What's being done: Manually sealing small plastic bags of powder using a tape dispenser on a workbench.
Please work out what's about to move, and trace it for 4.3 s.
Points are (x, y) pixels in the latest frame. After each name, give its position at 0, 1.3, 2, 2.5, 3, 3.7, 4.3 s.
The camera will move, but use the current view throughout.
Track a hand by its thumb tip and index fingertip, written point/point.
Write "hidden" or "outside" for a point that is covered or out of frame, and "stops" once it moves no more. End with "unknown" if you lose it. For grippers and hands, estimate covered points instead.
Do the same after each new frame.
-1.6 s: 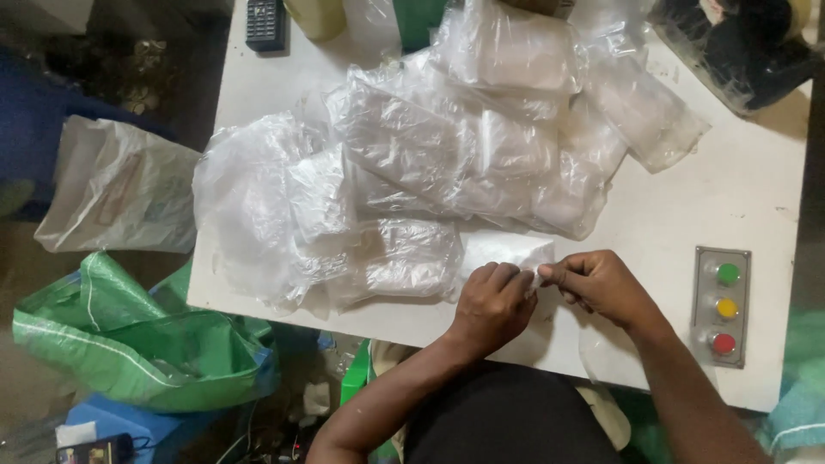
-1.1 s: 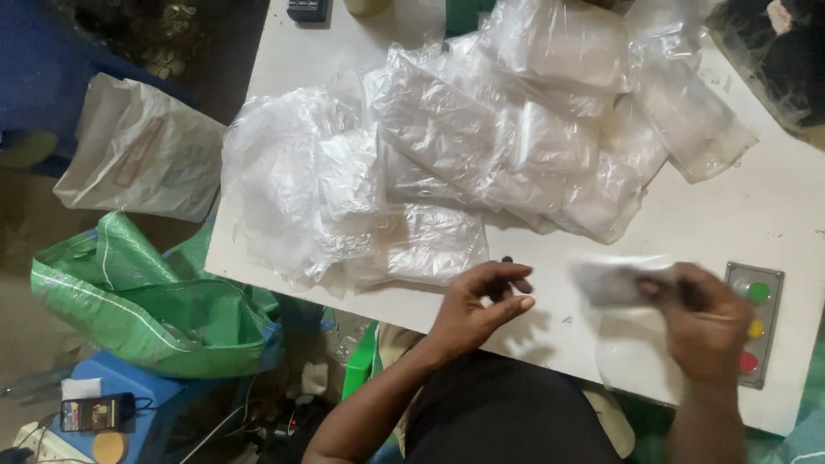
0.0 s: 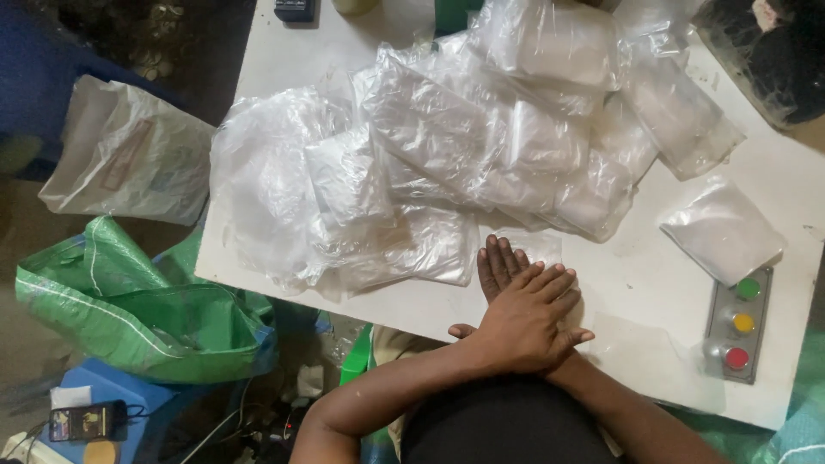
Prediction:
small clear bag of white powder: (531, 284) (524, 321) (528, 336) (473, 275) (490, 259) (556, 282) (757, 240)
left hand: (595, 338)/(584, 292) (521, 292)/(508, 291) (522, 318)/(516, 310) (469, 283)/(468, 286) (496, 275)/(495, 275) (553, 292)/(553, 292) (475, 289)/(481, 269)
right hand: (527, 287)/(538, 258) (533, 294)/(543, 292) (552, 333)/(551, 328) outside unknown

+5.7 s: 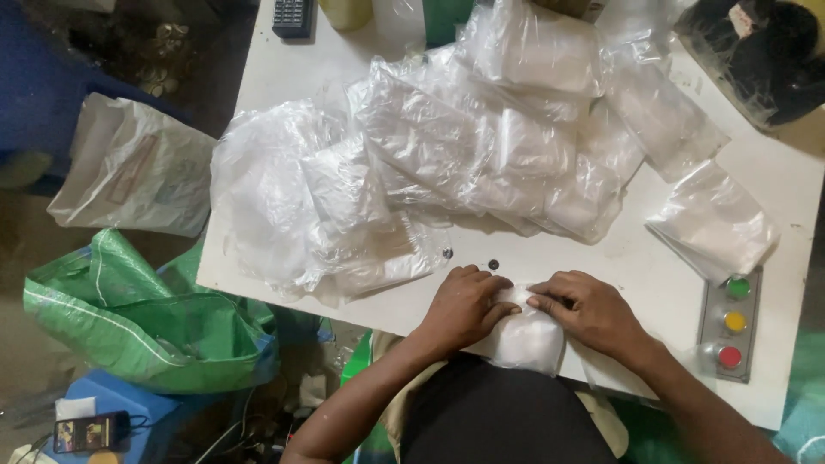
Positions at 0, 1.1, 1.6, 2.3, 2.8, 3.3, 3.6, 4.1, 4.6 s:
small clear bag of white powder: (523, 331) (464, 259) (488, 248) (535, 293) (703, 214) (710, 201) stops
small clear bag of white powder: (344, 184) (344, 184) (344, 184) (344, 184) (341, 185) (496, 299) (535, 313) (531, 289) (531, 301)
left hand: (513, 300)/(510, 283) (448, 275)/(446, 275) (483, 277)/(478, 272) (541, 296)/(542, 296) (339, 227)/(341, 207) (472, 255)/(471, 265) (516, 258)/(510, 256) (595, 324)/(574, 273) (521, 284)/(523, 269)
right hand: (532, 294)/(530, 290) outside/(824, 61) (778, 154)/(782, 169) (532, 314)/(542, 267) (680, 254)/(721, 212) (618, 256)/(637, 236) (540, 307)/(565, 265) (510, 305)/(505, 268) (537, 271)/(533, 257)

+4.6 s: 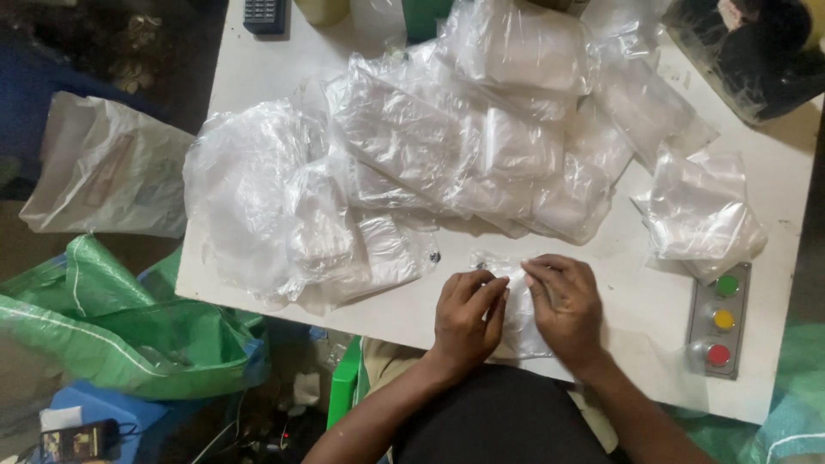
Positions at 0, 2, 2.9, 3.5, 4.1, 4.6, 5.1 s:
small clear bag of white powder: (518, 309) (483, 274) (693, 231) (713, 196) stops
small clear bag of white powder: (321, 219) (321, 219) (321, 219) (409, 317) (511, 297) (515, 297) (505, 315)
left hand: (508, 291)/(509, 276) (479, 291)/(474, 293) (375, 287)/(383, 261) (386, 292)/(386, 285) (541, 349)/(526, 282) (580, 366)/(562, 294) (496, 281)/(487, 253)
right hand: (524, 277)/(520, 262) (777, 141)/(779, 150) (683, 253)/(703, 240) (548, 323)/(569, 237) (533, 309)/(536, 288) (506, 294)/(504, 278) (510, 273)/(513, 256)

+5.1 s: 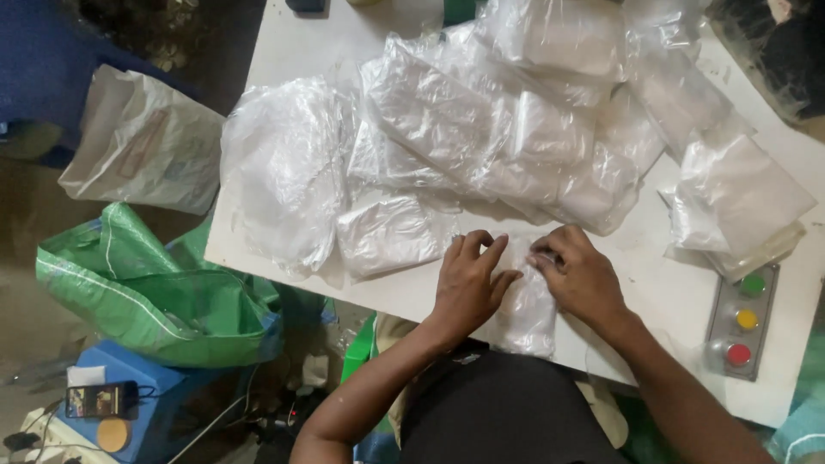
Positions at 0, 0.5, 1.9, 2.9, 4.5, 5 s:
small clear bag of white powder: (744, 193) (744, 193) (744, 193) (744, 193) (668, 268) (683, 312)
small clear bag of white powder: (523, 307) (535, 321) (533, 325) (515, 265) (564, 301) (623, 322)
left hand: (517, 272)/(509, 244) (523, 296)/(520, 286) (520, 320)/(515, 315) (511, 285)/(506, 284) (571, 312)/(576, 265) (498, 304)/(493, 278)
right hand: (530, 266)/(535, 250) (542, 297)/(549, 292) (627, 312)/(605, 295) outside (663, 276)/(682, 240) (656, 340)/(686, 311)

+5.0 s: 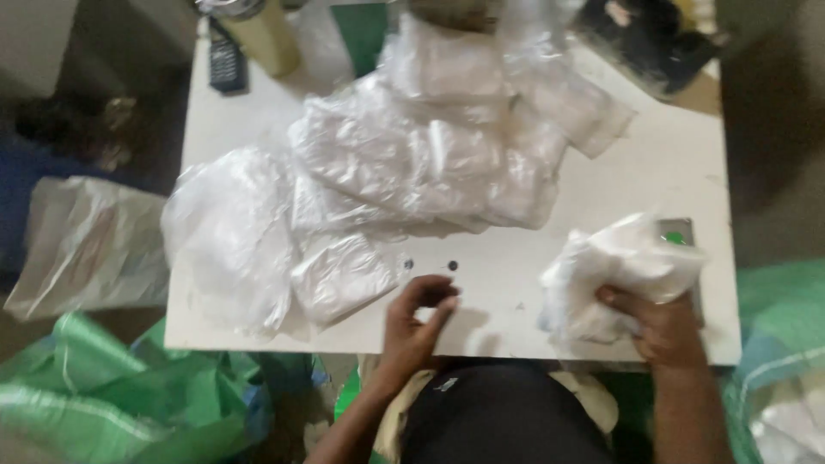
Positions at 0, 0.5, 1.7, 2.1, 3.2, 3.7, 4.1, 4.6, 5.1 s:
small clear bag of white powder: (343, 276) (368, 252) (491, 313) (483, 308) (410, 239) (457, 242) (579, 215) (580, 201) (580, 201)
small clear bag of white powder: (357, 157) (357, 157) (357, 157) (357, 157) (357, 157) (357, 157) (357, 157) (490, 270) (480, 304)
left hand: (454, 302)/(445, 279) (375, 277)/(380, 278) (480, 290)/(470, 278) (479, 288)/(464, 250) (421, 267)/(418, 257) (475, 262)/(475, 262) (396, 211)/(403, 182) (436, 239)/(447, 242) (464, 271)/(454, 252)

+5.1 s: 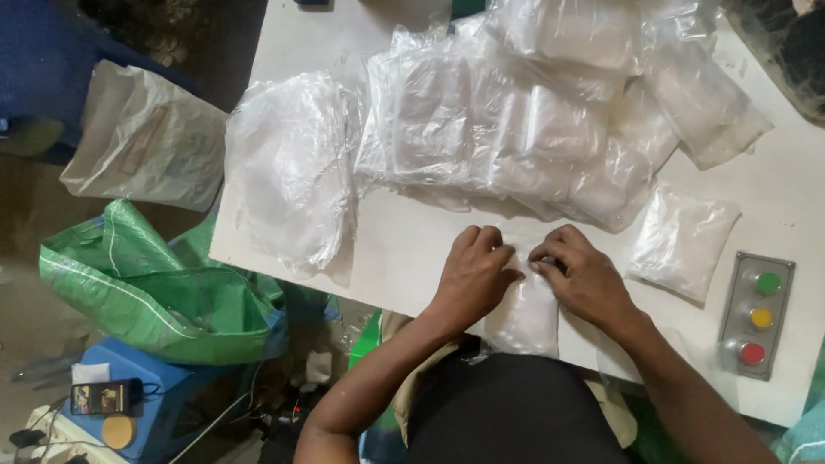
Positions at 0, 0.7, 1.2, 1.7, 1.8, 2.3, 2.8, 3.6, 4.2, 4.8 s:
small clear bag of white powder: (522, 307) (512, 320) (465, 268) (459, 248) (485, 257) (553, 277) (646, 258) (688, 243) stops
small clear bag of white powder: (565, 126) (565, 126) (565, 126) (565, 126) (565, 126) (565, 126) (565, 126) (570, 262) (531, 313) (519, 331)
left hand: (517, 271)/(512, 250) (509, 299)/(501, 269) (453, 274)/(448, 273) (456, 262)/(451, 267) (485, 268)/(479, 270) (549, 294)/(543, 298) (548, 211)/(551, 212) (563, 252)/(561, 245) (526, 319)/(522, 273) (510, 324)/(502, 322)
right hand: (534, 268)/(535, 257) (518, 296)/(530, 298) outside unknown

